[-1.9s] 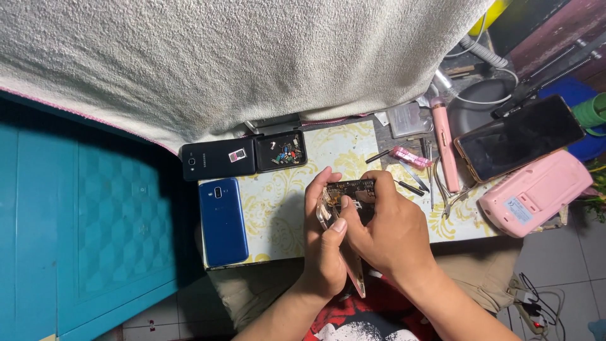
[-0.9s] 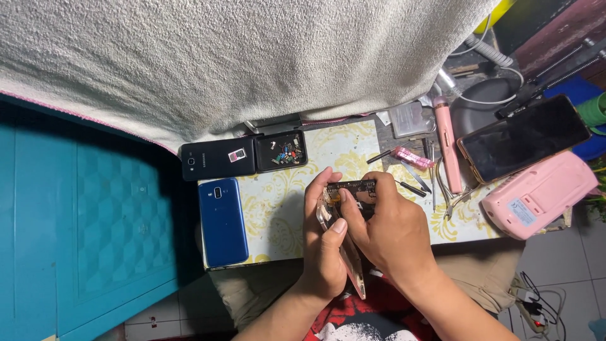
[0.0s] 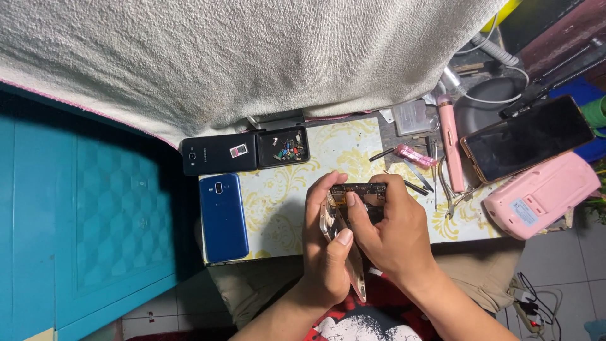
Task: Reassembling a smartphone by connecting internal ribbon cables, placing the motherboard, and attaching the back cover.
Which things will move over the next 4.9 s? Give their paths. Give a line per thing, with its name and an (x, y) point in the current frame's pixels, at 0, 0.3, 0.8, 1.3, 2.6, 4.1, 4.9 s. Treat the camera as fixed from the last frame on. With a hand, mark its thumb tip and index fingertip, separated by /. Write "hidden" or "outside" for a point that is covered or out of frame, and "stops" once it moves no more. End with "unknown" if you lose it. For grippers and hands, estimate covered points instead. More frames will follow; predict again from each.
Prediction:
smartphone body with black screen: (365, 206) (367, 205) (367, 204) (369, 205) (378, 195) (383, 200) (379, 201)
rose-gold phone back cover: (347, 248) (346, 246) (347, 245) (348, 246) (345, 201) (355, 210) (353, 206)
left hand: (344, 234)/(337, 177) (345, 233)/(337, 176) (348, 233)/(338, 176) (348, 232)/(342, 177) (350, 191)/(350, 190) (358, 201)/(356, 191) (357, 202)/(353, 195)
right hand: (352, 199)/(371, 189) (351, 204)/(370, 188) (351, 204)/(371, 189) (353, 201)/(373, 188) (362, 189)/(386, 183) (373, 192)/(395, 183) (375, 192)/(386, 184)

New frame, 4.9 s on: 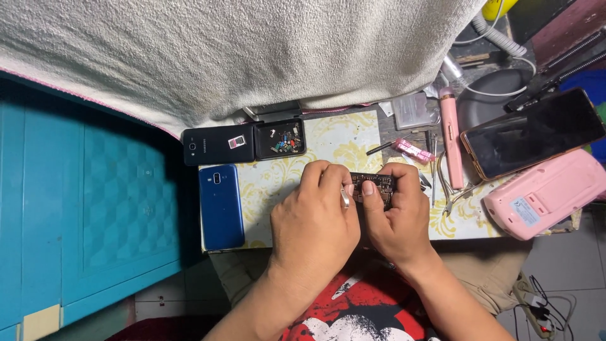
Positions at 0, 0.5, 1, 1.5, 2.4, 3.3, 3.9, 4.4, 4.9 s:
smartphone body with black screen: (373, 193) (374, 194) (376, 194) (373, 216) (367, 197) (322, 186) (321, 190) (318, 189) (324, 190)
rose-gold phone back cover: (345, 198) (345, 199) (347, 200) (332, 236) (336, 214) (318, 198) (317, 221) (310, 212) (318, 206)
left hand: (349, 194)/(345, 186) (353, 193)/(345, 191) (355, 190)/(346, 190) (346, 204)/(355, 169) (295, 144)/(345, 141) (293, 146)/(313, 139) (282, 156)/(299, 133) (259, 179)/(300, 135) (271, 174)/(304, 142)
right hand: (370, 185)/(382, 177) (363, 189)/(386, 178) (363, 187)/(389, 175) (368, 185)/(389, 177) (361, 170)/(369, 153) (323, 191)/(323, 171) (310, 245)/(322, 176) (323, 229)/(323, 180) (349, 220)/(337, 171)

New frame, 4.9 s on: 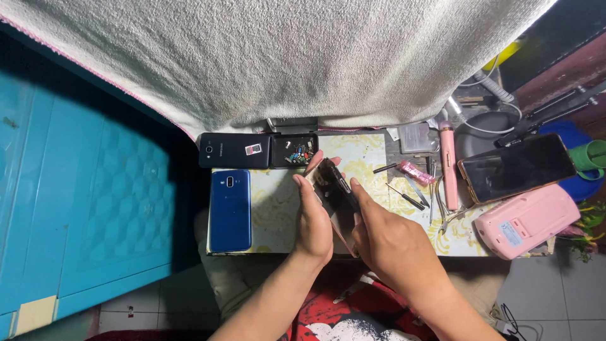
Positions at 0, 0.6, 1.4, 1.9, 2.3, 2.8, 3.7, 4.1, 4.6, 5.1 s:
smartphone body with black screen: (339, 199) (344, 199) (342, 198) (338, 208) (347, 221) (348, 209) (369, 215) (378, 220) (379, 206) (377, 221)
rose-gold phone back cover: (332, 214) (341, 215) (334, 213) hidden hidden hidden (369, 213) (378, 220) (379, 206) (377, 221)
left hand: (294, 179)/(322, 154) (289, 179)/(327, 151) (298, 179)/(328, 151) (310, 182)/(319, 154) (329, 180)/(344, 186) (317, 167)/(331, 167) (327, 196)/(340, 199) (362, 217)/(369, 207) (344, 207)/(363, 196) (371, 223)/(383, 217)
right hand: (360, 229)/(354, 182) (359, 226)/(352, 193) (346, 233)/(336, 198) (368, 207)/(349, 208) (376, 214)/(361, 209) (349, 267)/(364, 211) (380, 221)/(383, 213) (381, 229)/(383, 218) (402, 212)/(392, 199) (394, 226)/(383, 216)

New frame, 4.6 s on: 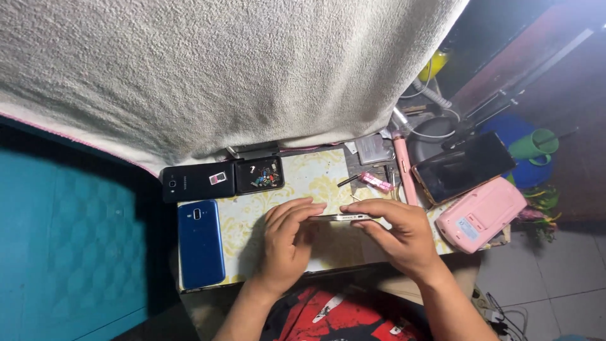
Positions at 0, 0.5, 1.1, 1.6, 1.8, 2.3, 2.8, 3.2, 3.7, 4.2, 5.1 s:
smartphone body with black screen: (339, 219) (334, 234) (329, 231) (318, 227) (321, 231) (327, 232) (326, 229) (337, 237) (333, 232) (316, 220) (312, 232)
rose-gold phone back cover: (339, 219) (334, 234) (329, 231) (318, 227) (322, 233) (327, 234) (326, 231) (338, 244) (333, 233) (316, 220) (313, 234)
left hand: (307, 224)/(322, 211) (325, 239)/(338, 230) (328, 234)/(325, 221) (274, 219)/(277, 219) (330, 258)/(312, 221) (311, 237)/(305, 232) (291, 233)/(288, 230) (324, 258)/(326, 212) (318, 239)/(325, 234) (302, 219)/(296, 206) (286, 219)/(280, 201)
right hand: (359, 222)/(349, 210) (352, 237)/(342, 228) (354, 234)/(347, 225) (343, 239)/(340, 224) (355, 238)/(349, 227) (346, 238)/(350, 226) (369, 236)/(360, 221) (351, 251)/(338, 238) (343, 240)/(342, 215) (340, 236)/(330, 220) (339, 257)/(329, 228)

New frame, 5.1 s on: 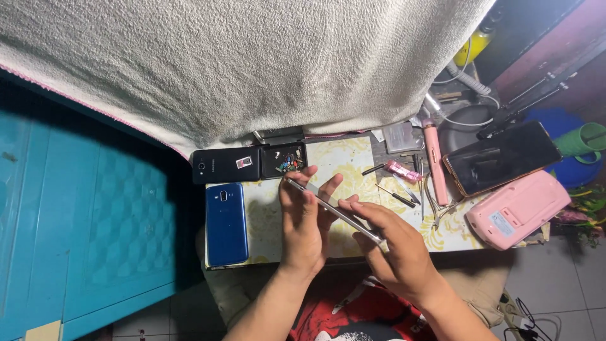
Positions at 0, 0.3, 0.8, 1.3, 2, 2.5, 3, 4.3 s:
smartphone body with black screen: (334, 210) (326, 220) (305, 254) (273, 261) (237, 269) (246, 253) (309, 235) hidden
rose-gold phone back cover: (334, 212) (323, 228) hidden hidden hidden (244, 253) (309, 239) (307, 222)
SIM card tray: (243, 162) (243, 162) (243, 162) (243, 162) (239, 163) (274, 176) (329, 197) (333, 199)
left hand: (308, 196)/(302, 179) (288, 195)/(299, 190) (299, 231)/(301, 217) (263, 239)/(265, 221) (204, 253)/(236, 218) (224, 232)/(233, 201) (298, 217)/(292, 186) (311, 210)/(280, 177)
right hand: (360, 236)/(352, 206) (357, 253)/(343, 232) (340, 289)/(338, 254) (311, 223)/(306, 215) (240, 162)/(248, 157) (252, 176)/(255, 176) (328, 202)/(341, 161) (343, 199)/(327, 194)

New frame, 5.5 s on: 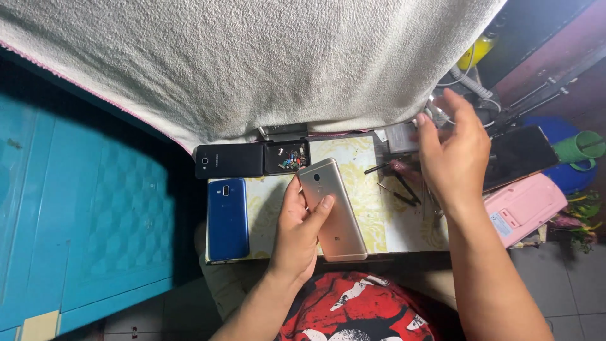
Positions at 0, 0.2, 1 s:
left hand: (329, 197)/(304, 167) (339, 195)/(328, 179) (322, 190)/(326, 177)
right hand: (422, 117)/(447, 94) (411, 116)/(432, 99) (424, 131)/(444, 111)

